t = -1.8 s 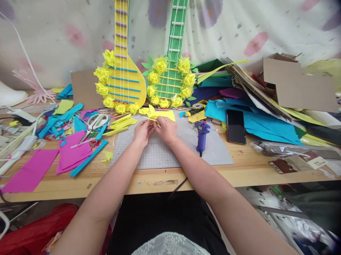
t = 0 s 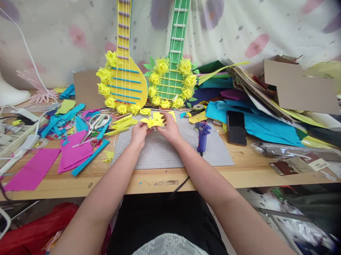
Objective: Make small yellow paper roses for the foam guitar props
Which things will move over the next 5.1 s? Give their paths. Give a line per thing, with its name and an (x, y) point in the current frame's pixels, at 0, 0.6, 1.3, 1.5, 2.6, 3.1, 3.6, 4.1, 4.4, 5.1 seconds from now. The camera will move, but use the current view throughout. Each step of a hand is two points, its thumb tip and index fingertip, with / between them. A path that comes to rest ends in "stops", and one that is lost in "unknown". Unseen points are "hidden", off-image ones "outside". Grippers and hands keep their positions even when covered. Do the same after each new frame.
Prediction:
yellow paper flower with pointed petals: (154, 122) (153, 120) (156, 119) (156, 117) (150, 116) (153, 119) (155, 121) (155, 122) (154, 123) (152, 116)
left hand: (153, 123)/(151, 120) (153, 121)/(152, 120) (154, 120)/(150, 120) (151, 120)/(147, 120) (150, 116)/(147, 121) (154, 118)/(150, 120) (155, 122)/(155, 123) (153, 124)/(153, 125) (152, 126)/(154, 123) (151, 120)/(150, 121)
right hand: (157, 126)/(159, 114) (157, 123)/(158, 122) (159, 122)/(160, 119) (156, 124)/(158, 121) (152, 125)/(153, 121) (156, 122)/(156, 123) (157, 121)/(159, 122) stops

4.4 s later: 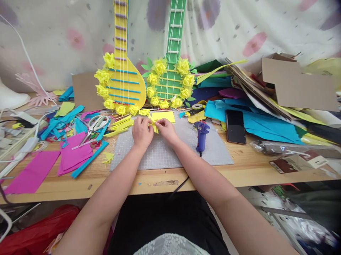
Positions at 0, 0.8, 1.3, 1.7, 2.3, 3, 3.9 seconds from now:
yellow paper flower with pointed petals: (153, 123) (151, 117) (156, 120) (156, 120) (152, 118) (148, 116) (150, 120)
left hand: (151, 127)/(152, 124) (150, 121)/(148, 121) (155, 123)/(154, 122) (155, 122)/(154, 122) (150, 120)/(150, 121) (147, 117)/(147, 121) (150, 119)/(148, 121)
right hand: (155, 123)/(157, 124) (155, 122)/(157, 122) (159, 125)/(164, 121) (158, 124)/(165, 120) (161, 121)/(163, 116) (152, 125)/(156, 127) (154, 123)/(156, 125)

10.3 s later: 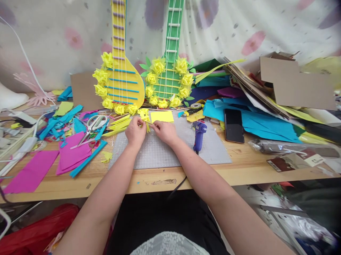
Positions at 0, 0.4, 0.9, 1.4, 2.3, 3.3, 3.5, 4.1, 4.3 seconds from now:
yellow paper flower with pointed petals: (145, 119) (143, 120) (136, 116) (150, 123) (157, 122) stops
thin wooden stick: (150, 123) (149, 124) (153, 121) (164, 116) (162, 117) (151, 124) (152, 124) (155, 123) (156, 123)
left hand: (144, 123)/(142, 123) (141, 123)/(141, 123) (135, 120)/(130, 119) (147, 126)/(143, 121) (160, 132)/(158, 125) (150, 125)/(153, 127) (151, 125)/(153, 126) stops
right hand: (151, 125)/(154, 127) (152, 126)/(152, 127) (156, 123)/(155, 126) (159, 119)/(160, 123) (159, 124)/(160, 125) (154, 128)/(153, 126) (153, 128)/(153, 125) (154, 126)/(154, 124) (155, 125)/(155, 124)

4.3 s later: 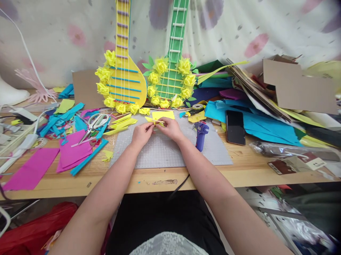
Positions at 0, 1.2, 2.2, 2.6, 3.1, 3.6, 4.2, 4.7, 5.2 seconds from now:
thin wooden stick: (157, 123) (157, 123) (160, 123) (158, 124) (151, 126) (150, 129) (159, 122) (159, 117) (168, 114)

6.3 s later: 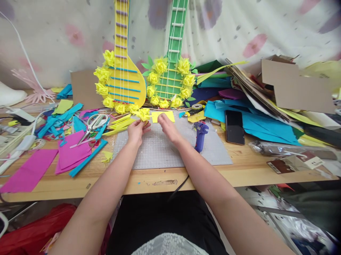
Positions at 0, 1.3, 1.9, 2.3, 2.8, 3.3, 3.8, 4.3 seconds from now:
yellow paper flower with pointed petals: (142, 115) (151, 123) (149, 120) (154, 118) (154, 119) (155, 120) (149, 121) (147, 120)
left hand: (147, 120)/(146, 120) (154, 125)/(152, 119) (153, 124)/(152, 121) (154, 124)/(153, 122) (154, 126)/(154, 121) (156, 126)/(153, 119) (152, 123)/(149, 120) (148, 123)/(147, 121)

